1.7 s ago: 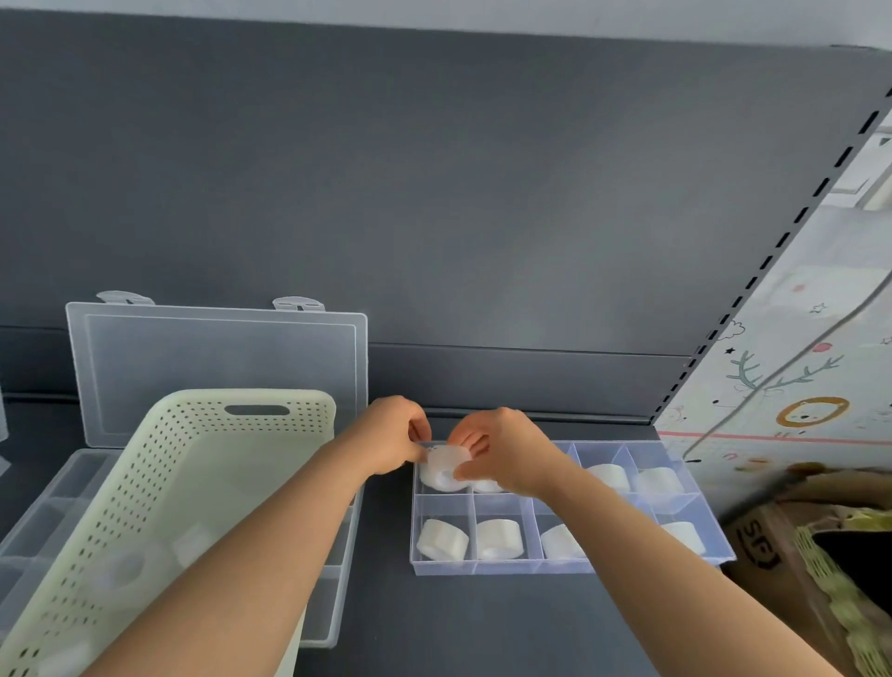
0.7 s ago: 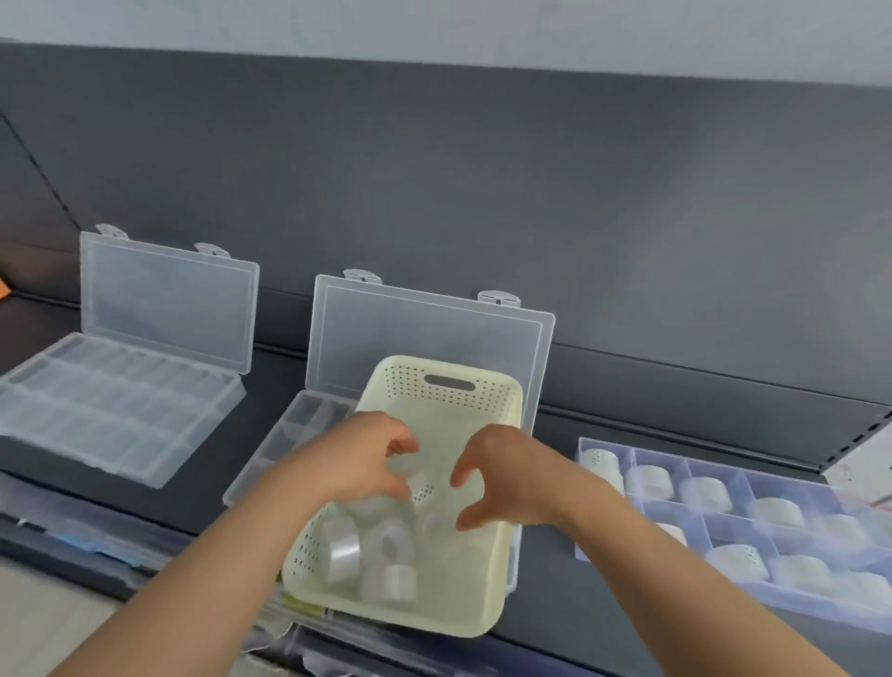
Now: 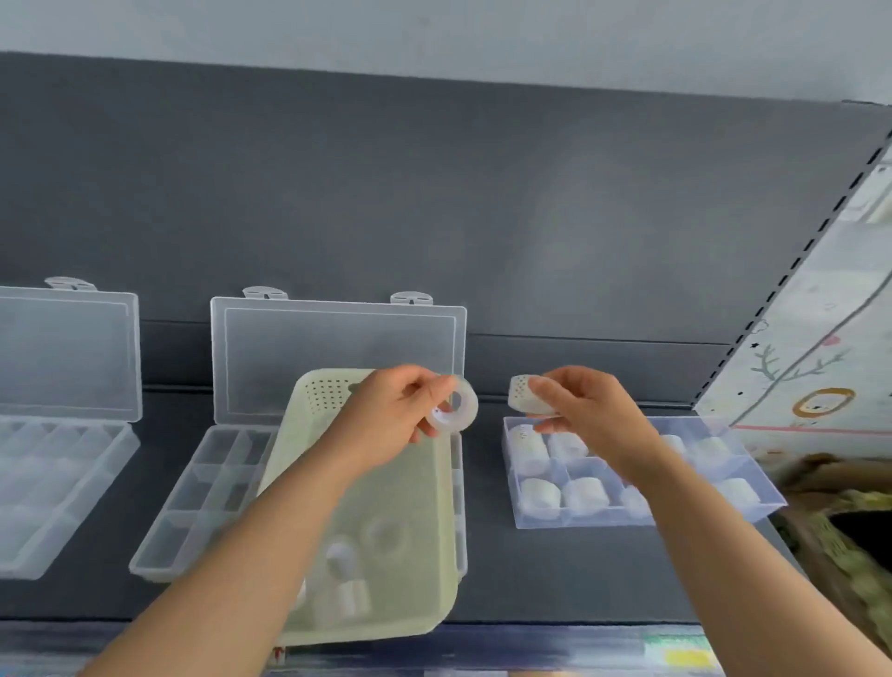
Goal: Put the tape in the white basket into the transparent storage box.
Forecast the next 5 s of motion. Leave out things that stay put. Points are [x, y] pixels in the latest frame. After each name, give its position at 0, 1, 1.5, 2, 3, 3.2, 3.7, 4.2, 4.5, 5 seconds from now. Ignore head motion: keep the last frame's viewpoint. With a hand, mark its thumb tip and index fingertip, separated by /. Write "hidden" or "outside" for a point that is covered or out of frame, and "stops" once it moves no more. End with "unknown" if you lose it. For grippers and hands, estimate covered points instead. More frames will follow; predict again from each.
clear tape roll: [453, 405] [575, 448] [580, 457] stops
clear tape roll: [530, 394] [626, 438] [629, 436] [621, 438] [621, 458] stops
clear tape roll: hidden hidden hidden hidden hidden hidden [323, 463] [570, 377] [680, 422] [676, 429]
clear tape roll: hidden hidden hidden hidden hidden hidden [394, 479] [654, 406] [749, 415] [740, 419]
left hand: [449, 378]/[449, 396] [571, 447]/[570, 429] [600, 422]/[592, 406] [606, 429]/[595, 422] [363, 481]/[365, 449] [310, 524]/[329, 471] [336, 466]/[349, 420] [576, 369]/[581, 362] [692, 402]/[668, 407] [693, 414]/[675, 414]
right hand: [530, 382]/[531, 397] [619, 410]/[630, 419] [639, 422]/[631, 419] [634, 428]/[620, 415] [419, 489]/[403, 458] [382, 555]/[358, 507] [379, 503]/[368, 451] [660, 411]/[645, 393] [747, 403]/[729, 394] [740, 411]/[723, 395]

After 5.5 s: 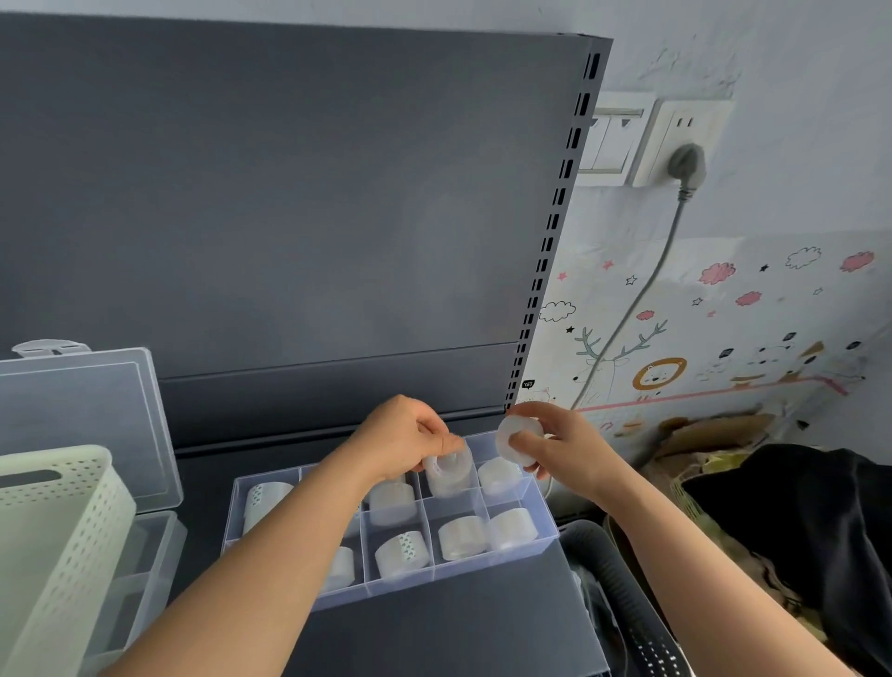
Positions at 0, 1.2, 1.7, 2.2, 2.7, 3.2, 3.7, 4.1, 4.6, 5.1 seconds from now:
white perforated basket: [45, 565] [45, 565] [45, 565] [45, 565] [45, 565] [45, 565] outside outside stops
clear tape roll: [519, 438] [548, 443] [518, 440] [493, 458] [484, 460] stops
clear tape roll: hidden hidden hidden hidden hidden outside outside outside outside [218, 544]
clear tape roll: hidden hidden hidden hidden hidden outside outside outside [165, 512] [332, 497]
left hand: [462, 443]/[445, 444] [487, 440]/[484, 430] [490, 429]/[480, 439] [475, 433]/[481, 425] [252, 437]/[255, 455] outside outside outside outside/[2, 532] [274, 536]/[247, 545]
right hand: [513, 434]/[504, 411] [537, 440]/[530, 418] [508, 442]/[502, 415] [510, 451]/[494, 441] [303, 453]/[294, 442] outside outside outside [192, 502]/[180, 492] [343, 487]/[337, 474]

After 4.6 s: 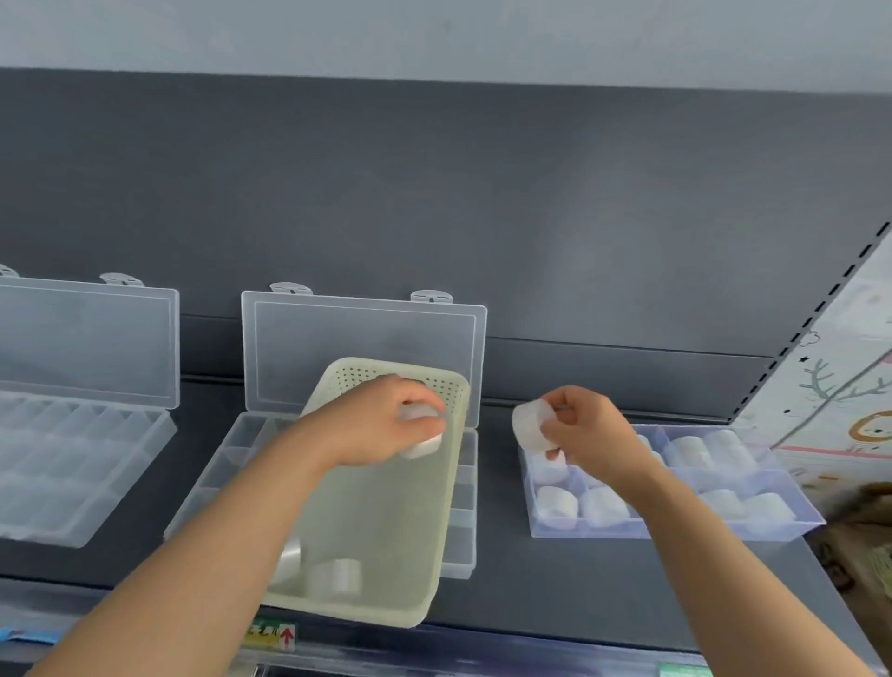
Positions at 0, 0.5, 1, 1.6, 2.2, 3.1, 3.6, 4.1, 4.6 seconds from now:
clear tape roll: [421, 430] [579, 454] [564, 487] [556, 487] stops
clear tape roll: [534, 424] [629, 449] [619, 464] [611, 484] [608, 487] stops
clear tape roll: hidden hidden hidden hidden hidden [307, 526] [328, 495] [588, 437] [667, 484]
clear tape roll: hidden hidden hidden hidden hidden [373, 514] [396, 477] [666, 447] [732, 468]
left hand: [445, 419]/[450, 410] [600, 463]/[574, 466] [579, 486]/[558, 481] [554, 473]/[550, 461] [439, 455]/[446, 439] [326, 535]/[339, 498] [343, 510]/[353, 459] [629, 436]/[596, 422] [691, 495]/[678, 474]
right hand: [546, 423]/[536, 414] [635, 443]/[629, 432] [626, 480]/[615, 451] [619, 493]/[595, 469] [510, 446]/[496, 429] [358, 527]/[358, 492] [384, 487]/[389, 456] [677, 445]/[678, 464] [751, 482]/[735, 456]

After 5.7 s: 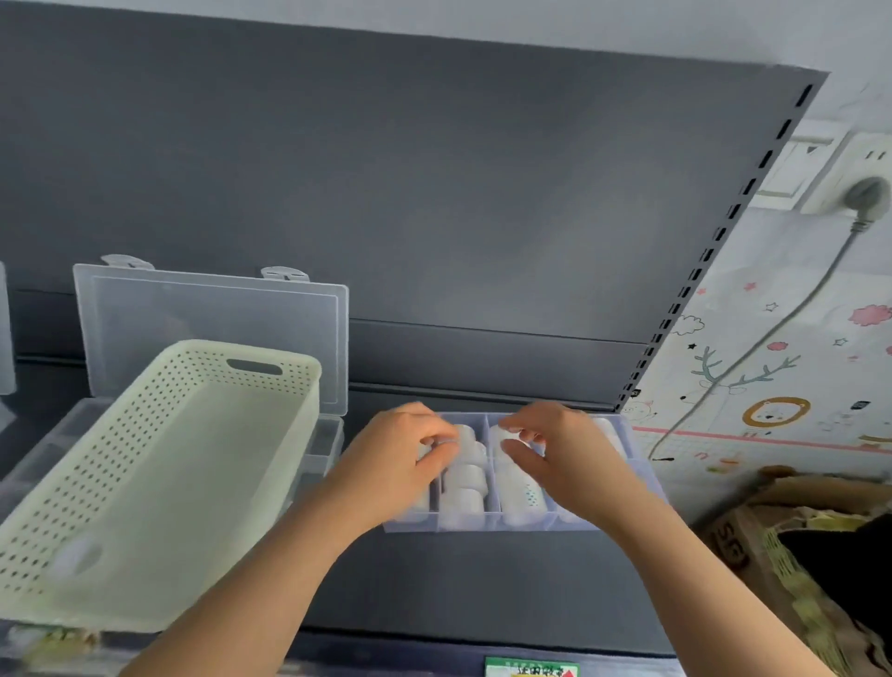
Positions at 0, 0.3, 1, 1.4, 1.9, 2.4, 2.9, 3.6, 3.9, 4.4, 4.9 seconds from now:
white perforated basket: [174, 482] [174, 482] [202, 477] [199, 475] [199, 475] [199, 475] [199, 475] [199, 475] [199, 475] [199, 475] [210, 477]
clear tape roll: [78, 557] [78, 557] [159, 512] [326, 438] [615, 456] [625, 477] [616, 484] stops
left hand: [451, 441]/[461, 433] [192, 446]/[205, 422] [74, 473]/[96, 449] [256, 418]/[272, 393] [522, 484]/[519, 455] [545, 503]/[531, 451] [522, 458]/[493, 402] [481, 464]/[425, 403] [476, 473]/[427, 417] [397, 449]/[380, 406] [62, 474]/[72, 456]
right hand: [505, 436]/[496, 426] [282, 452]/[271, 438] [154, 508]/[170, 517] [343, 428]/[344, 421] [625, 467]/[617, 439] [652, 482]/[621, 449] [620, 457]/[615, 423] [659, 479]/[640, 466] [658, 480]/[636, 456] [515, 431]/[512, 409] [263, 456]/[280, 465]

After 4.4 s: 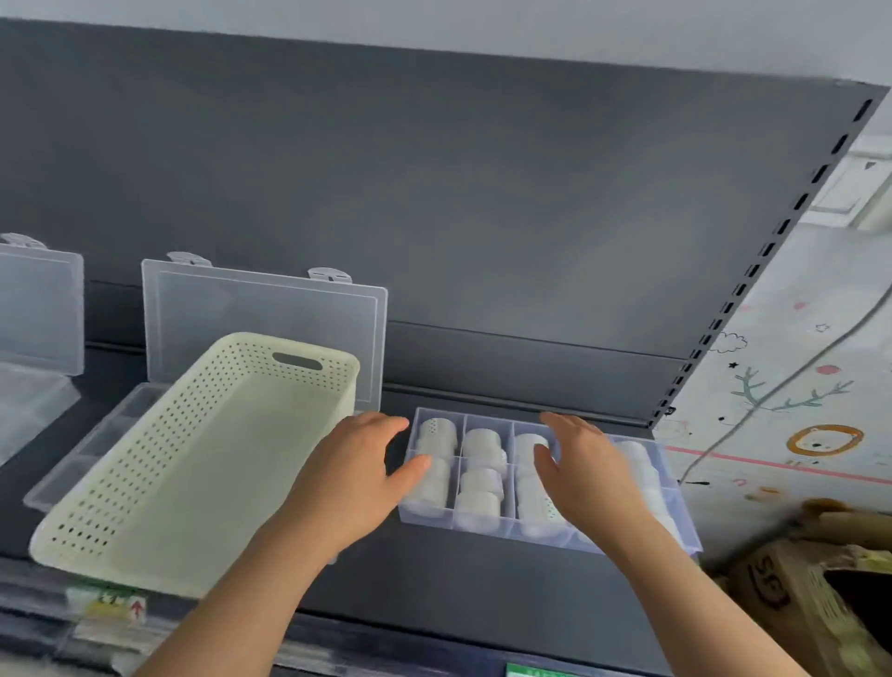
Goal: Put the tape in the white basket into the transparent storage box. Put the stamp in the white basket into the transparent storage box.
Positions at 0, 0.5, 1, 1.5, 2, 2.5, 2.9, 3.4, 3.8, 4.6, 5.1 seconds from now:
white perforated basket: [209, 461] [239, 463] [80, 445] outside outside outside outside outside outside outside outside
left hand: [429, 447]/[413, 404] [125, 447]/[133, 432] outside outside outside outside outside outside outside outside outside
right hand: [545, 437]/[542, 416] [302, 444]/[317, 455] [165, 400]/[152, 404] outside outside outside outside outside outside outside outside

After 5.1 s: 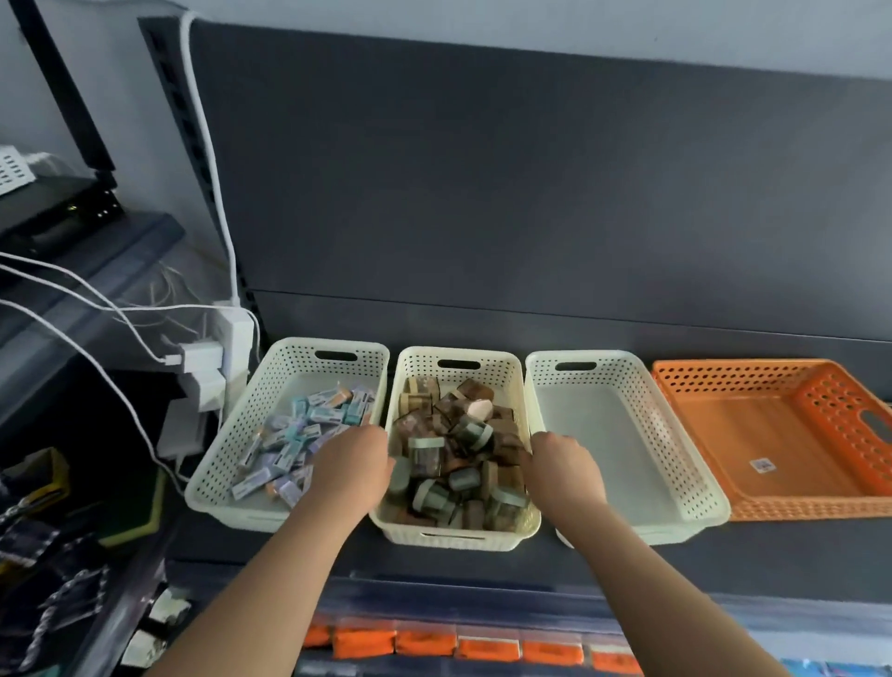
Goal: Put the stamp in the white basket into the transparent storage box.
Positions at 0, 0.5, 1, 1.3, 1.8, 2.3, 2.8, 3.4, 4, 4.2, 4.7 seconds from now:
cream basket of stamps: [454, 447] [478, 398] [773, 465] outside outside outside outside outside outside outside outside
left hand: [395, 446]/[379, 456] [405, 395]/[391, 402] [673, 421]/[659, 424] outside outside outside outside outside outside outside outside
right hand: [542, 456]/[535, 466] [560, 406]/[567, 413] outside outside outside outside outside outside outside outside outside

